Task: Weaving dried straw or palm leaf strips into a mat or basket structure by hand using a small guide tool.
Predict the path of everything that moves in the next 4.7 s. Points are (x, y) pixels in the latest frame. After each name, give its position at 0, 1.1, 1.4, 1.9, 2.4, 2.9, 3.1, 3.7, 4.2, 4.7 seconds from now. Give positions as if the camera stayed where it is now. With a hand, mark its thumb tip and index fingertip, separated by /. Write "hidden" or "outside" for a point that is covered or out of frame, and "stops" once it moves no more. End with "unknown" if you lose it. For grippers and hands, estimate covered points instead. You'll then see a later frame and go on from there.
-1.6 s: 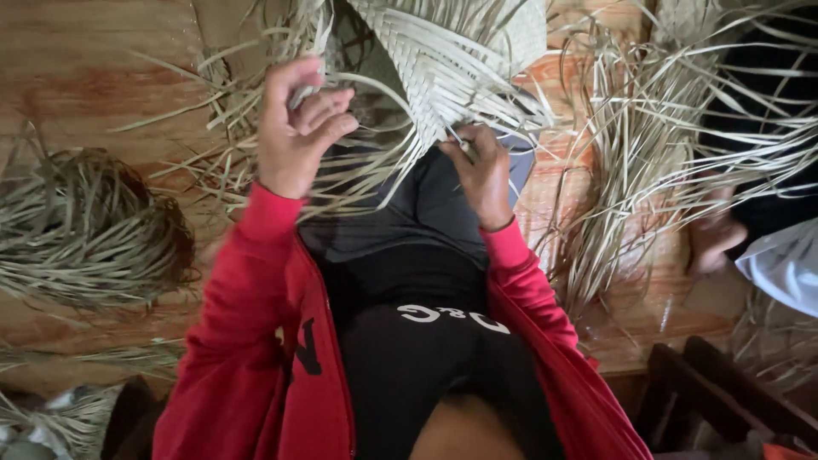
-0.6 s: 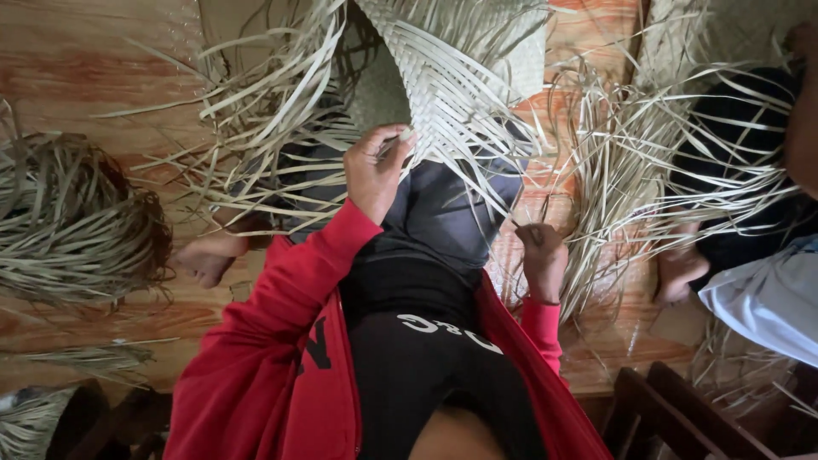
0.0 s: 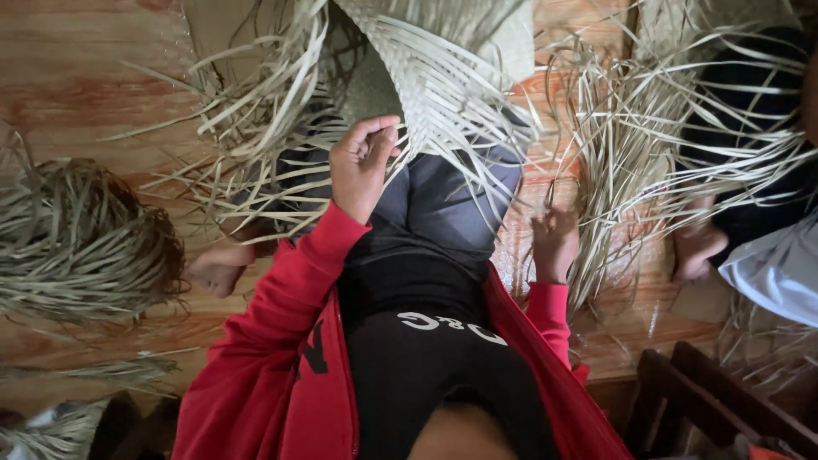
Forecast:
partly woven straw basket: (424, 66) (416, 81) (415, 89) (420, 95) (421, 98) (417, 98) (419, 98) (412, 101) stops
thin metal guide tool: (550, 204) (447, 157) (441, 166) (440, 170) (440, 169) (433, 165) (433, 165) (431, 168) (434, 170) (438, 176)
left hand: (394, 134)/(396, 121) (408, 153)/(404, 159) (402, 148)/(405, 153) (426, 158)/(410, 171) (410, 146)/(401, 174) (411, 150)/(412, 164) (415, 151)/(418, 163) (410, 156)/(410, 172) (406, 169)/(411, 167) (406, 176)/(415, 180)
right hand: (531, 218)/(543, 211) (461, 180)/(455, 159) (454, 183)/(445, 173) (452, 182)/(443, 174) (454, 179)/(444, 173) (459, 183)/(434, 169) (465, 188)/(436, 169) (452, 177)/(437, 169) (452, 180)/(437, 169) (454, 184)/(445, 182)

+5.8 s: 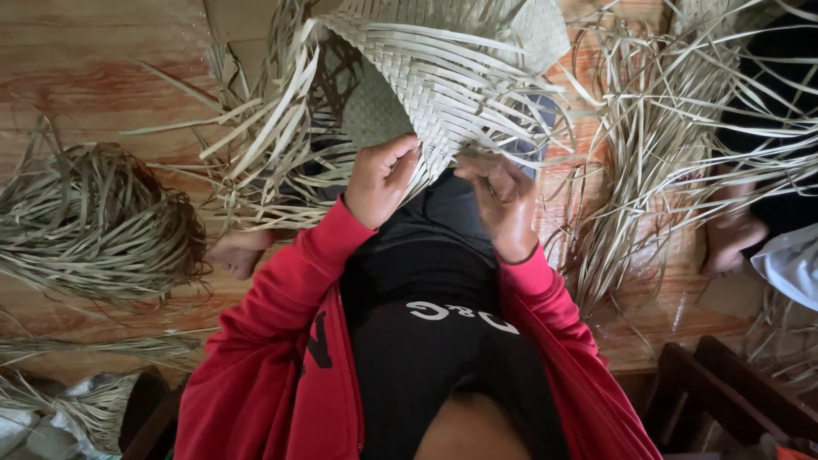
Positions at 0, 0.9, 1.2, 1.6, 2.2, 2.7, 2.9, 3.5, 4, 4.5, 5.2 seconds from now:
partly woven straw basket: (424, 74) (437, 81) (434, 79) (440, 42) (441, 34) (438, 41) (437, 53) (434, 56) (438, 54) (430, 62) (441, 61)
thin metal guide tool: (450, 160) (455, 160) (455, 155) (481, 132) (477, 118) (466, 131) (464, 134) (456, 141) (458, 143) (459, 148) hidden
left hand: (416, 154)/(421, 168) (423, 160)/(428, 153) (417, 147)/(428, 151) (422, 175)/(429, 182) unknown
right hand: (462, 167)/(458, 171) (454, 169)/(464, 160) (453, 167)/(463, 159) (455, 134)/(466, 126) (453, 120)/(459, 113) (448, 129)/(457, 123) (448, 138)/(456, 131) (446, 144)/(452, 138) (442, 142)/(453, 137) (471, 158)/(463, 151) (642, 201)/(634, 212)

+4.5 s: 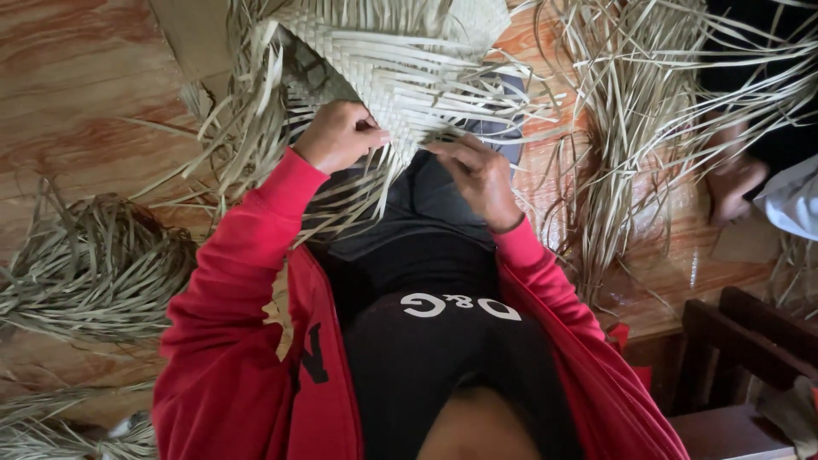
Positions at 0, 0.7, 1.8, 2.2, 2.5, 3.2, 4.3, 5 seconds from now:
partly woven straw basket: (386, 61) (396, 59) (402, 36) (389, 32) (386, 36) (393, 36) (400, 44) (401, 17)
thin metal guide tool: (426, 143) hidden (453, 130) (444, 130) (442, 134) (444, 136) (468, 142) (499, 117)
left hand: (384, 137)/(378, 135) (391, 138)/(383, 135) (327, 104)/(327, 96) (371, 123)/(373, 150) (362, 97)/(379, 124) (393, 114)/(393, 125) (395, 110)/(389, 107) (406, 109)/(398, 95)
right hand: (439, 151)/(429, 146) (623, 170)/(616, 181) (429, 132)/(428, 131) (417, 138)/(421, 133) (416, 140)/(422, 135) (419, 141)/(425, 136) (463, 153)/(445, 128) (525, 161)/(506, 137)

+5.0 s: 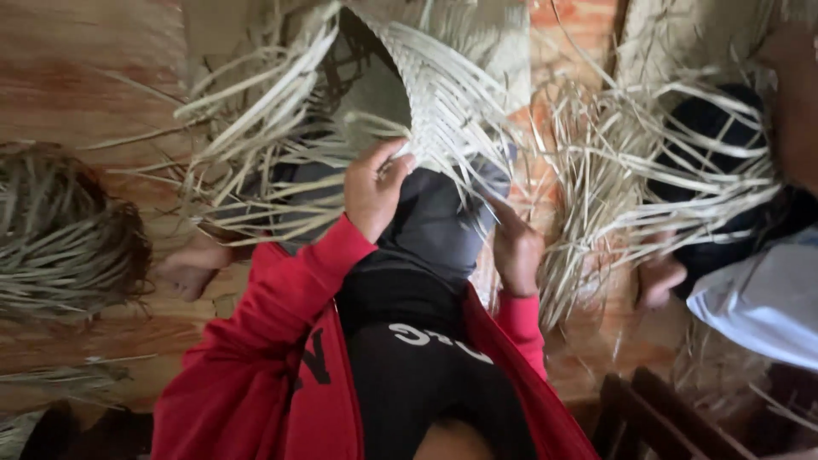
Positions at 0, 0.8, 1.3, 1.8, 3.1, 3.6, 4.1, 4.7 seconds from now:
partly woven straw basket: (428, 83) (426, 94) (413, 88) (423, 85) (434, 86) (429, 94) (420, 133) (413, 137)
thin metal guide tool: (483, 183) (459, 186) (448, 183) (451, 187) (453, 181) (477, 210) (429, 282) (424, 301)
left hand: (413, 159)/(408, 145) (410, 177)/(396, 153) (410, 162)/(397, 157) (413, 157)/(400, 143) (399, 176)/(397, 153) (396, 161)/(382, 111) (320, 184)/(318, 170) (319, 188)/(335, 161)
right hand: (498, 224)/(488, 201) (422, 183)/(434, 178) (419, 185)/(429, 186) (428, 190)/(435, 191) (431, 188)/(440, 180) (454, 222)/(468, 216) (417, 299)/(404, 280) (408, 307)/(386, 295)

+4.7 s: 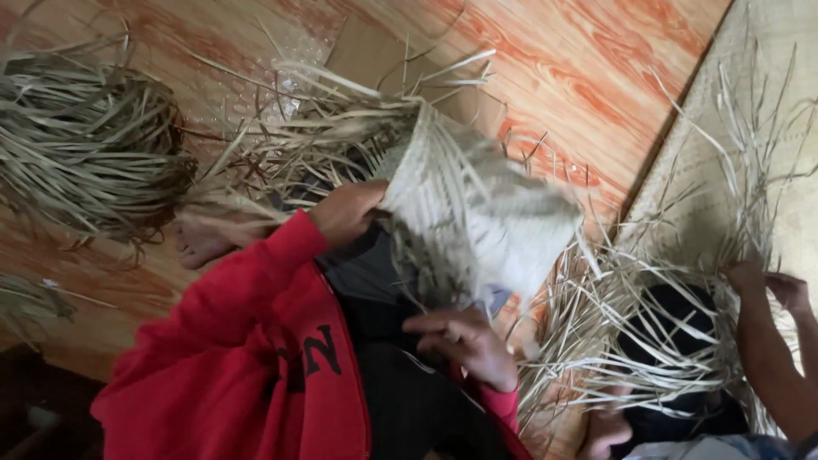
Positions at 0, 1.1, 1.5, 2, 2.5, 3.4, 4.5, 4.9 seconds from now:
partly woven straw basket: (467, 204) (500, 206) (497, 215) (496, 217) (497, 218) (488, 220) stops
thin metal guide tool: (445, 335) (474, 257) (474, 258) (471, 262) (464, 264) (466, 267) (469, 274) (468, 273)
left hand: (374, 215)/(397, 199) (459, 234)/(447, 250) (454, 239)/(431, 257) (460, 243)/(430, 258) (468, 264)/(437, 270) (453, 254)/(435, 270) (449, 264)/(443, 280) (451, 261)/(449, 274)
right hand: (427, 336)/(414, 318) (483, 274)/(478, 265) (490, 280)/(479, 267) (487, 282)/(477, 267) (478, 282)/(474, 270) (483, 283)/(471, 270) (485, 289)/(477, 283) (477, 283)/(475, 281)

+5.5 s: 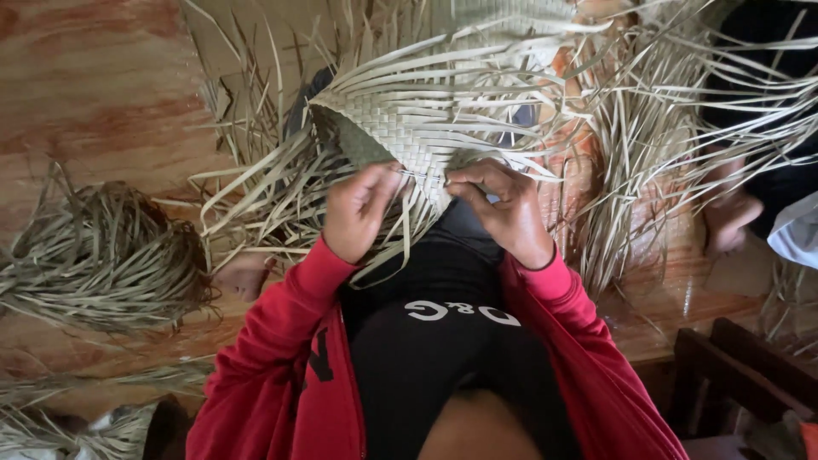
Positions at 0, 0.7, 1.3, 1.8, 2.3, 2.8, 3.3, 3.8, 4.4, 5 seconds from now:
partly woven straw basket: (428, 100) (433, 84) (426, 70) (422, 65) (430, 64) (439, 64) (432, 80) (425, 90) (426, 92) (425, 103)
thin metal guide tool: (428, 176) (431, 170) (430, 148) (429, 148) (441, 151) (456, 160) (451, 158) (445, 164) (445, 171) (445, 176)
right hand: (448, 182)/(447, 176) (427, 178)/(428, 168) (417, 147)/(420, 140) (415, 144)/(418, 139) (423, 146)/(428, 142) (440, 161)/(446, 152) (446, 169)/(452, 158) (448, 174)/(451, 167) (447, 175)/(447, 171) (440, 175)/(447, 170)

